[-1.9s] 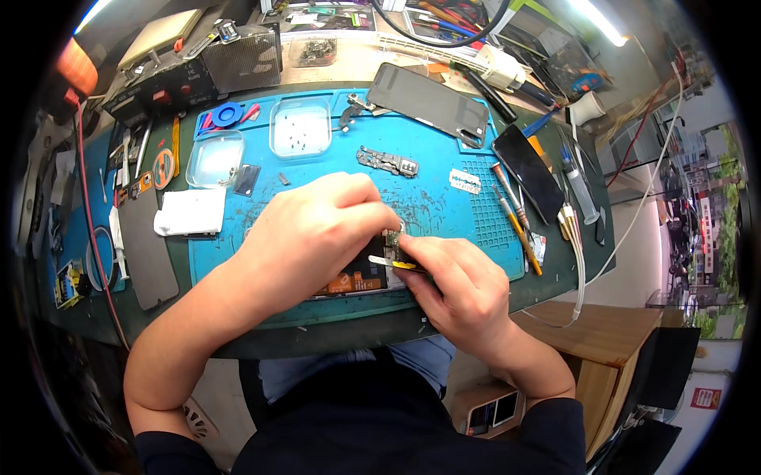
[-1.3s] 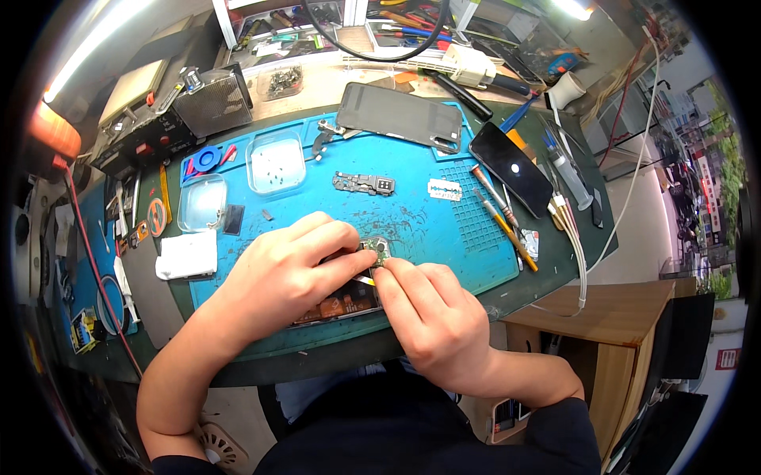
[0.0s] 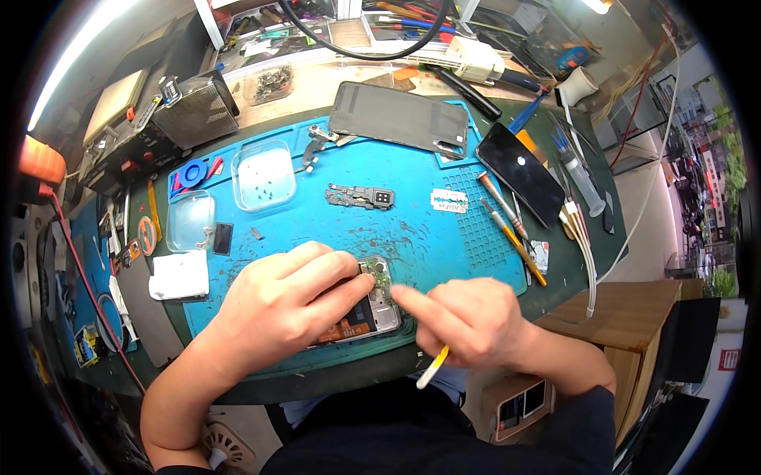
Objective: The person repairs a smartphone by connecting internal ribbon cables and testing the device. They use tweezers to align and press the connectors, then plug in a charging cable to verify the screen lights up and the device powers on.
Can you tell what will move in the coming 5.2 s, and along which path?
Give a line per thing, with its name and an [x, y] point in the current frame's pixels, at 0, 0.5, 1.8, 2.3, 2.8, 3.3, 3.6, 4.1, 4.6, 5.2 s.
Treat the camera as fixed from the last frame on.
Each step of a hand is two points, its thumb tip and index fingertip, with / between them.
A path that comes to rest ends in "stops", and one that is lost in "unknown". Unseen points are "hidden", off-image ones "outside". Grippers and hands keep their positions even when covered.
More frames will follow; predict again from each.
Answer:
metal tweezers with yellow band: [439, 360] [425, 343] [433, 339] [434, 337] [433, 338] [445, 342] [450, 340] [444, 334] stops
left hand: [337, 306]/[364, 279] [331, 308]/[357, 279] [329, 303]/[357, 285] [331, 315]/[355, 284] [330, 305]/[360, 286] [330, 306]/[359, 285] [334, 312]/[358, 287] [334, 310]/[358, 286] [334, 312]/[355, 287] [338, 287]/[359, 271]
right hand: [431, 317]/[396, 280] [428, 304]/[383, 271] [432, 305]/[385, 286] [430, 303]/[385, 282] [428, 306]/[390, 284] [438, 308]/[394, 297] [429, 305]/[388, 297] [429, 302]/[390, 279] [433, 303]/[390, 280] [427, 302]/[388, 285]

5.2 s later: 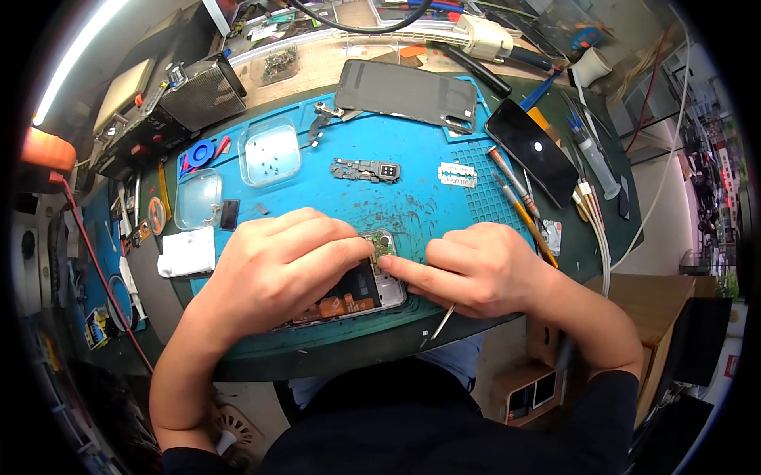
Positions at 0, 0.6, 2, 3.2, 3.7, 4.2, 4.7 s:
metal tweezers with yellow band: [448, 315] [444, 313] [447, 309] [439, 301] [462, 218] [474, 233] [474, 233]
white multi-head charging cable: [598, 229] [598, 229] [598, 229] [598, 229] [598, 229] [575, 189] [563, 200]
left hand: [342, 262]/[363, 245] [356, 320]/[364, 261] [361, 316]/[368, 253] [361, 316]/[365, 266] [416, 402]/[440, 372] unknown
right hand: [435, 281]/[394, 261] [421, 277]/[398, 251] [429, 275]/[406, 253] [427, 275]/[391, 256] [486, 239]/[487, 210] [571, 208]/[578, 197] [560, 203]/[567, 202]

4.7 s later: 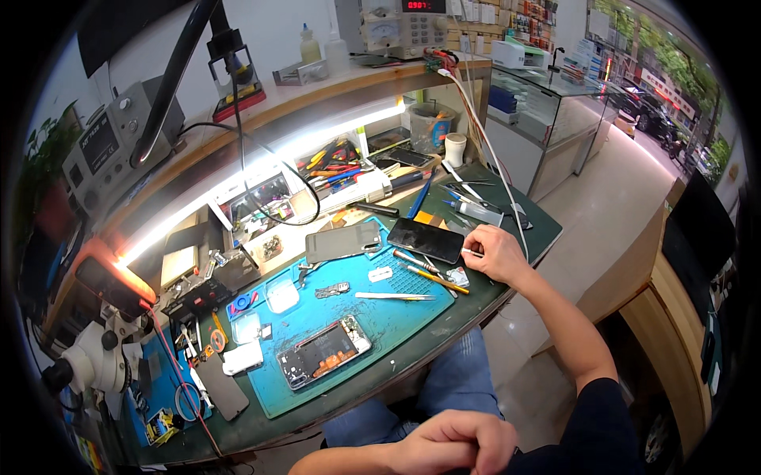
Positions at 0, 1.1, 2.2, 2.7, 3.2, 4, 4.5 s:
smartphone with cracked screen and open back: [323, 353] [334, 346] [317, 337] [288, 325] [285, 323] [283, 309] [300, 319]
white multi-head charging cable: [474, 252] [483, 301] [387, 331] [362, 351] [356, 343] [350, 400] [350, 407]
left hand: [480, 460]/[474, 474] [341, 365]/[318, 325] [320, 351]/[319, 325] [279, 332]/[284, 313] [290, 329]/[287, 310] [285, 320]/[282, 293] [269, 314]/[307, 302]
right hand: [467, 255]/[474, 251] [466, 310]/[468, 298] [362, 341]/[351, 316] [346, 359]/[339, 356] [345, 352]/[341, 348] [343, 356]/[355, 348] [305, 252]/[312, 255]

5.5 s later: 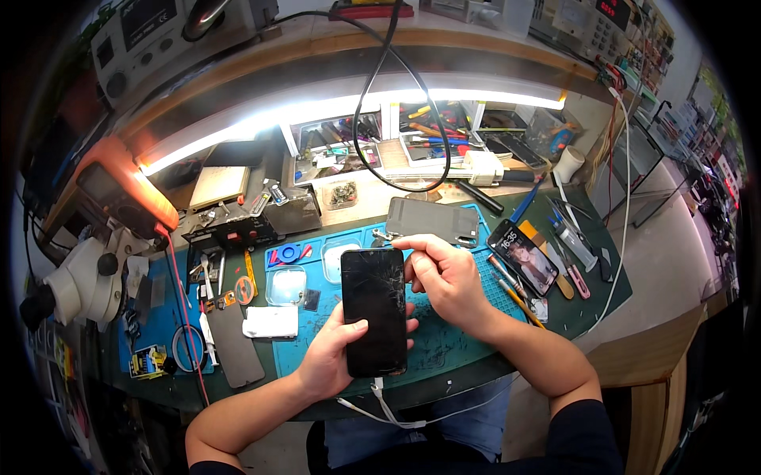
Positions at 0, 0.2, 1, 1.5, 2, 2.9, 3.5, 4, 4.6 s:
smartphone with cracked screen and open back: [375, 311] [380, 317] [400, 331] [385, 323] [376, 318] stops
left hand: [367, 319]/[389, 288] [377, 327]/[392, 292] [365, 316]/[418, 320] [336, 301]/[399, 301] [336, 300]/[392, 296] [355, 314]/[383, 293] unknown
right hand: [418, 256]/[398, 246] [421, 256]/[406, 253] [391, 278]/[405, 279] [396, 274]/[404, 263] [418, 251]/[405, 240] [409, 265]/[393, 250] [406, 267]/[392, 246] [415, 268]/[395, 246] [409, 271]/[393, 248]

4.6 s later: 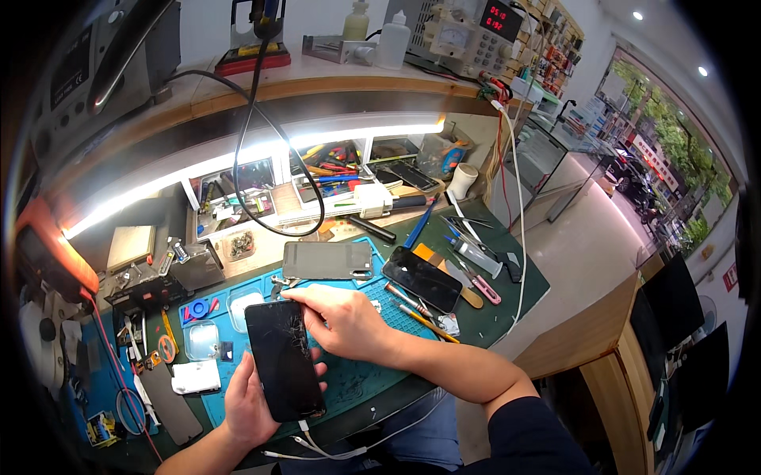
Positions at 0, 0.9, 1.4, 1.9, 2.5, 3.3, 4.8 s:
smartphone with cracked screen and open back: [285, 361] hidden hidden hidden hidden [281, 363] [266, 353]

